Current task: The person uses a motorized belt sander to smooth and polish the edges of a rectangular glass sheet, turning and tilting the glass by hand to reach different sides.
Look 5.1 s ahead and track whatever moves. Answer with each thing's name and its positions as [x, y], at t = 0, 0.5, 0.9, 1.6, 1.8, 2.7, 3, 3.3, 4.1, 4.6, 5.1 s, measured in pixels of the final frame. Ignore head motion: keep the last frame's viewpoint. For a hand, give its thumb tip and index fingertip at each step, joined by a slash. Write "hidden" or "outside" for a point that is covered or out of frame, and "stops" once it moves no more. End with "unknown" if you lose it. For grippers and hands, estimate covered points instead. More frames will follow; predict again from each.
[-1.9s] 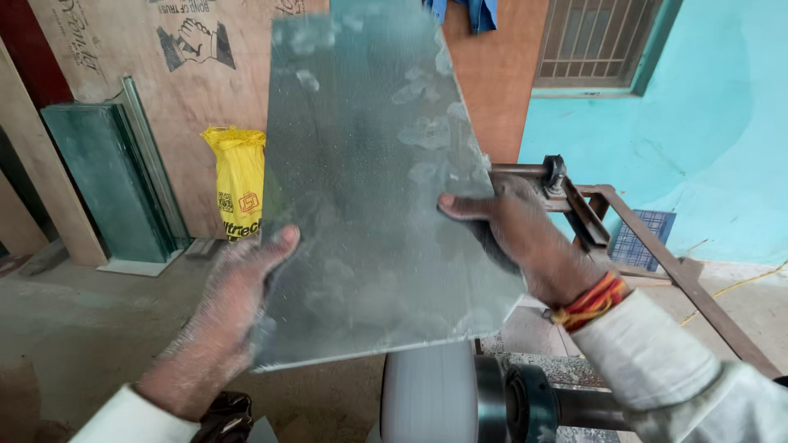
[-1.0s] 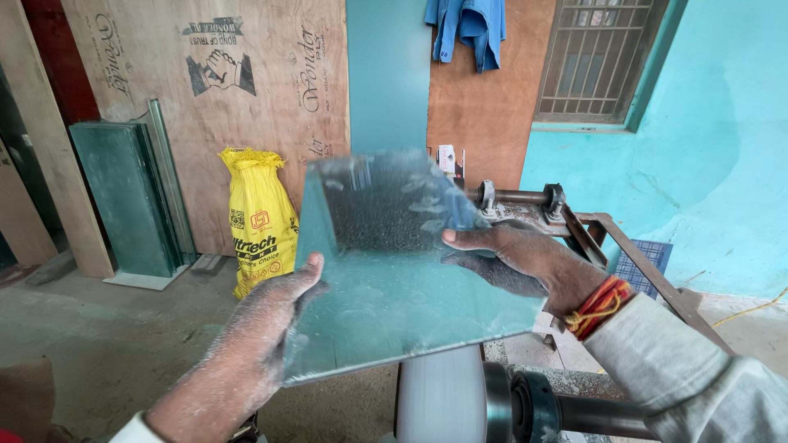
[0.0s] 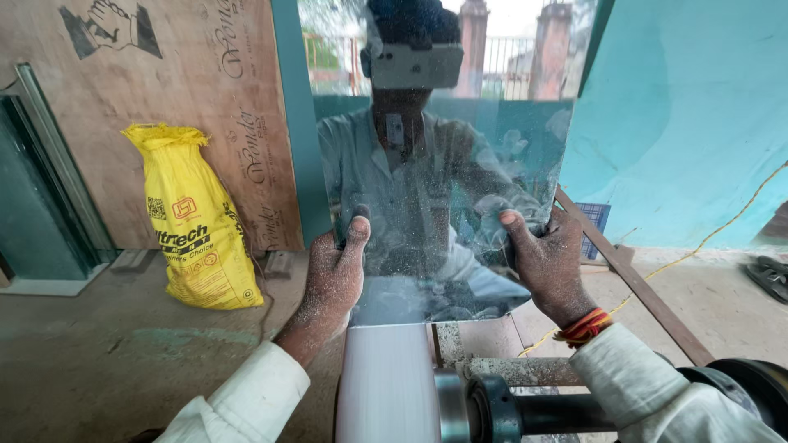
left hand: [369, 216]/[373, 242] [373, 216]/[384, 229] [378, 216]/[384, 216] [375, 220]/[382, 224] [374, 219]/[380, 221] [373, 209]/[377, 231] [370, 222]/[375, 222] [367, 220]/[365, 209] [364, 218]/[373, 218] stops
right hand: [503, 212]/[508, 202] [510, 204]/[517, 232] [511, 211]/[513, 225] [504, 222]/[511, 249] [505, 223]/[505, 235] [506, 209]/[507, 231] [500, 221]/[494, 227] [497, 217]/[491, 222] [493, 214]/[490, 219] [492, 218]/[492, 230] [496, 220]/[503, 243]

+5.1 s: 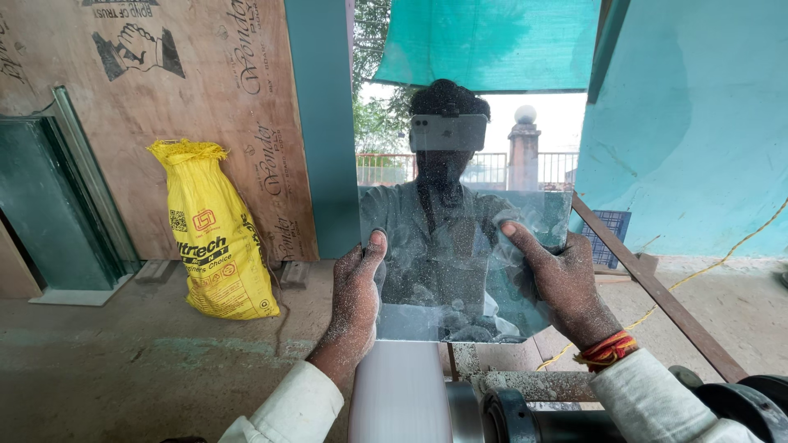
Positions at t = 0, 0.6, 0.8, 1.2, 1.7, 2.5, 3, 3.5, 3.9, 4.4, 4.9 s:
rectangular glass sheet with clipped corners: [468, 158] [445, 155] [409, 161] [364, 141] [319, 72] [264, 69] [371, 157] [416, 161] [423, 155] [421, 163] [419, 153]
left hand: [381, 234]/[385, 234] [360, 238]/[367, 263] [321, 244]/[334, 264] [278, 227]/[283, 245] [187, 76]/[165, 114] [222, 41]/[170, 45] [335, 182]/[334, 209] [368, 203]/[362, 215] [370, 207]/[361, 205] [376, 211]/[359, 216] [373, 212]/[352, 213]
right hand: [507, 232]/[514, 255] [493, 247]/[493, 245] [456, 242]/[459, 254] [412, 229]/[414, 232] [468, 104]/outside [390, 71]/[463, 80] [438, 179]/[454, 203] [459, 221]/[468, 241] [443, 241]/[474, 242] [444, 241]/[460, 245] [444, 241]/[458, 242]

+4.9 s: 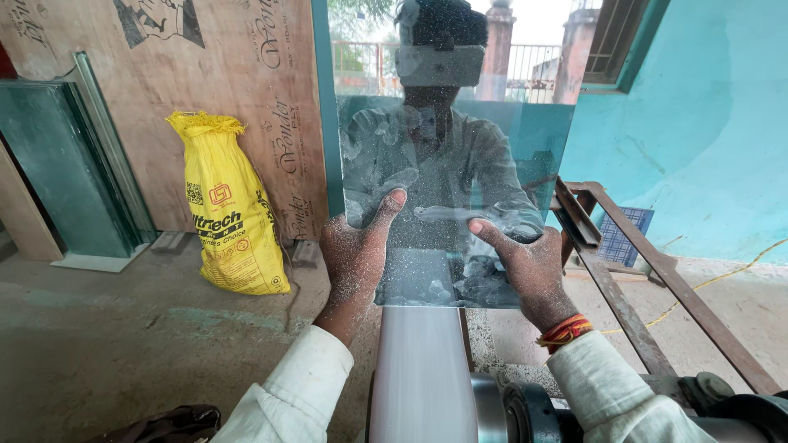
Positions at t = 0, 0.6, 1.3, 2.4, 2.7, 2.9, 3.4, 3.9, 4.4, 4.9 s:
rectangular glass sheet with clipped corners: [453, 138] [462, 143] [471, 146] [463, 151] [464, 152] [464, 152] [463, 150] [466, 154] stops
left hand: [403, 196]/[380, 196] [411, 198]/[386, 196] [418, 197]/[394, 200] [413, 199]/[388, 198] [414, 198]/[392, 199] [415, 199]/[392, 202] [415, 198]/[391, 200] [418, 198]/[395, 203] [416, 197]/[390, 206] [418, 197]/[399, 208]
right hand: [472, 229]/[484, 232] [478, 230]/[491, 232] [488, 231]/[508, 231] [483, 234]/[495, 236] [484, 233]/[493, 234] [484, 233]/[493, 237] [485, 232]/[496, 237] [485, 233]/[498, 246] [483, 231]/[494, 244] [485, 231]/[494, 239]

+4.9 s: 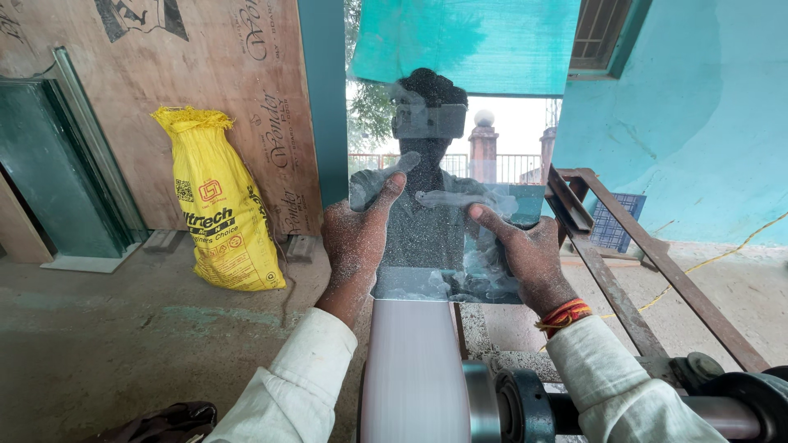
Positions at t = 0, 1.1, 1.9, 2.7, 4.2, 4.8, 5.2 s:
rectangular glass sheet with clipped corners: [452, 140] [458, 136] [414, 137] [361, 145] [371, 135] stops
left hand: [404, 182]/[385, 193] [407, 180]/[386, 196] [362, 180]/[348, 196] [313, 184]/[292, 195] [320, 171]/[280, 197] stops
right hand: [473, 214]/[482, 222] [478, 214]/[490, 232] [445, 217]/[461, 227] [403, 219]/[435, 232] [406, 215]/[412, 217] [406, 214]/[412, 209] [404, 214]/[406, 213]

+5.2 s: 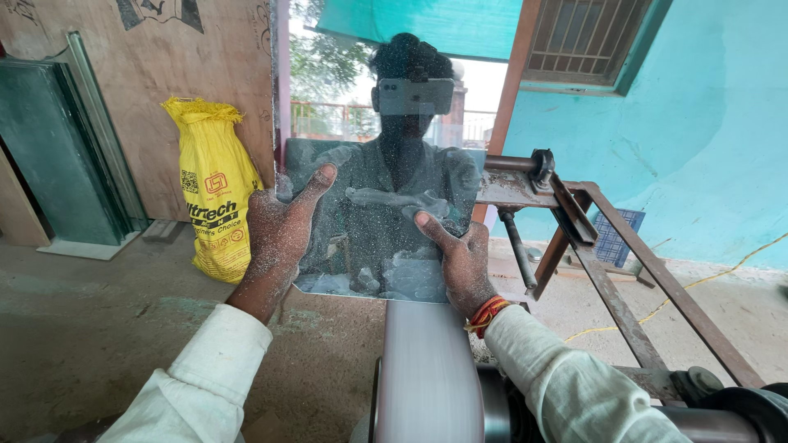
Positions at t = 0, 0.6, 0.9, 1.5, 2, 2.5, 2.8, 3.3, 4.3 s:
rectangular glass sheet with clipped corners: [385, 138] [386, 137] [387, 137] [383, 138] [381, 142] [378, 143] [376, 134] [382, 129] [449, 144]
left hand: [334, 174]/[299, 198] [334, 176]/[302, 192] [335, 174]/[305, 204] [332, 173]/[307, 197] [331, 174]/[300, 206] [330, 171]/[295, 200] [327, 175]/[302, 211] [331, 173]/[297, 192] [394, 183]/[377, 201]
right hand: [418, 218]/[419, 218] [418, 220]/[421, 219] [418, 218]/[426, 220] [416, 217]/[420, 218] [416, 216]/[422, 217] [415, 215]/[422, 216] [415, 217]/[420, 217] [418, 217]/[426, 213] [480, 225]/[475, 229]

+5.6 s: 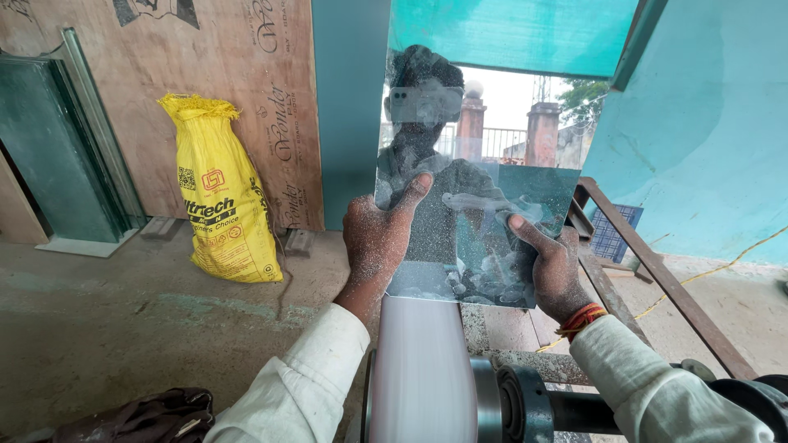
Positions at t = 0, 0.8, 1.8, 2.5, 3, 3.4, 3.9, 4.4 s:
rectangular glass sheet with clipped corners: [490, 141] [489, 142] [448, 145] [374, 140] [364, 151] [386, 137] [393, 127] [387, 127]
left hand: [432, 180]/[390, 193] [431, 181]/[388, 189] [396, 175]/[382, 209] [320, 180]/[301, 209] [316, 177]/[293, 216] [334, 169]/[300, 162] [330, 165]/[300, 152] [329, 169]/[309, 174]
right hand: [515, 220]/[509, 224] [515, 220]/[511, 227] [487, 218]/[483, 235] [416, 211]/[431, 223] [410, 210]/[412, 220] [429, 215]/[434, 228] [434, 218]/[441, 209] [433, 215]/[435, 221]

